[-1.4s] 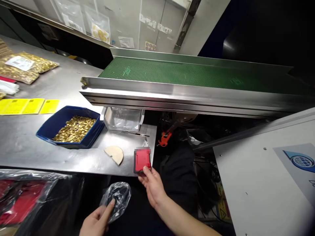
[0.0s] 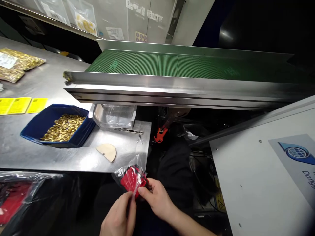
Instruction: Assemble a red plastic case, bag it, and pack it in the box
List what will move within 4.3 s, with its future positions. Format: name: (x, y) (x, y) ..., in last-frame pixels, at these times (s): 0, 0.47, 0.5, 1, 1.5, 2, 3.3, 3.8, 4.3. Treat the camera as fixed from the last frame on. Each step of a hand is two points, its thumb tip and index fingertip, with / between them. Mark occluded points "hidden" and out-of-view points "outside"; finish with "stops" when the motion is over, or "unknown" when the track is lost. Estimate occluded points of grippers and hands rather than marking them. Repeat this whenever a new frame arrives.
red plastic case with black edges: (133, 180) (137, 203) (137, 204) (133, 218) (133, 221) (132, 227) outside outside outside
small clear plastic bag: (131, 176) (140, 203) (141, 204) (136, 214) (138, 219) (134, 223) outside outside outside
left hand: (134, 202)/(135, 195) (147, 234)/(147, 203) outside/(147, 203) (122, 230)/(134, 195) outside/(134, 193) (121, 235)/(139, 195) outside outside outside
right hand: (137, 191)/(136, 193) (138, 195)/(136, 212) (140, 193)/(137, 213) (151, 211)/(148, 214) (148, 203)/(144, 195) (150, 204)/(146, 187) unknown

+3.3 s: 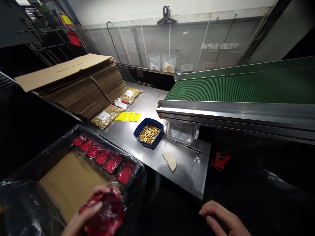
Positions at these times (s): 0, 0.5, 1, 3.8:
red plastic case with black edges: (103, 213) (105, 200) (113, 192) hidden
small clear plastic bag: (104, 211) (106, 199) (113, 191) hidden
left hand: (102, 199)/(108, 192) (106, 194)/(99, 189) (112, 191)/(110, 188) unknown

